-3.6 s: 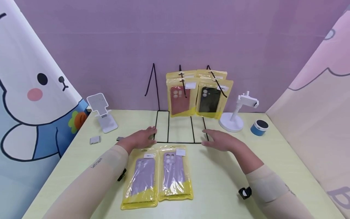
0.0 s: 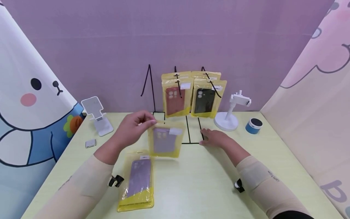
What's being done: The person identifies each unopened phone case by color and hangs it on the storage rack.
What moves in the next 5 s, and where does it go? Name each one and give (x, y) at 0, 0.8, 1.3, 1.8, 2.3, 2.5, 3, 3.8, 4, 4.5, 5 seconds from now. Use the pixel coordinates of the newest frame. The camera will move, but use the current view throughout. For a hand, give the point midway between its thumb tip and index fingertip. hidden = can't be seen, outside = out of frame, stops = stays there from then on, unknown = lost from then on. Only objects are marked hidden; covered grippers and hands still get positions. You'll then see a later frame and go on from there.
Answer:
purple phone case in yellow pouch: (166, 141) (145, 116) (145, 114) (143, 113) (149, 107) (148, 102) (149, 96) (150, 94) stops
left hand: (154, 122) (128, 98) (130, 97) (130, 95) (132, 90) (132, 86) (135, 79) (134, 75) (130, 79) (138, 119) (136, 152)

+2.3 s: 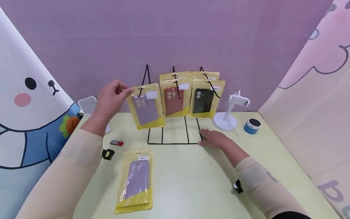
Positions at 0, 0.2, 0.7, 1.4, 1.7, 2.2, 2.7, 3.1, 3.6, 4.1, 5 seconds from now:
purple phone case in yellow pouch: (147, 108) (146, 102) (147, 96) (149, 95) stops
purple phone case in yellow pouch: (136, 181) (136, 181) (136, 181) (136, 181) (136, 181) (136, 181) (136, 181) (136, 180) (137, 179) (139, 171) (141, 128)
left hand: (129, 90) (130, 86) (133, 79) (132, 75) (128, 79) (136, 119) (134, 153) (132, 156) (130, 153) (135, 142) (128, 108)

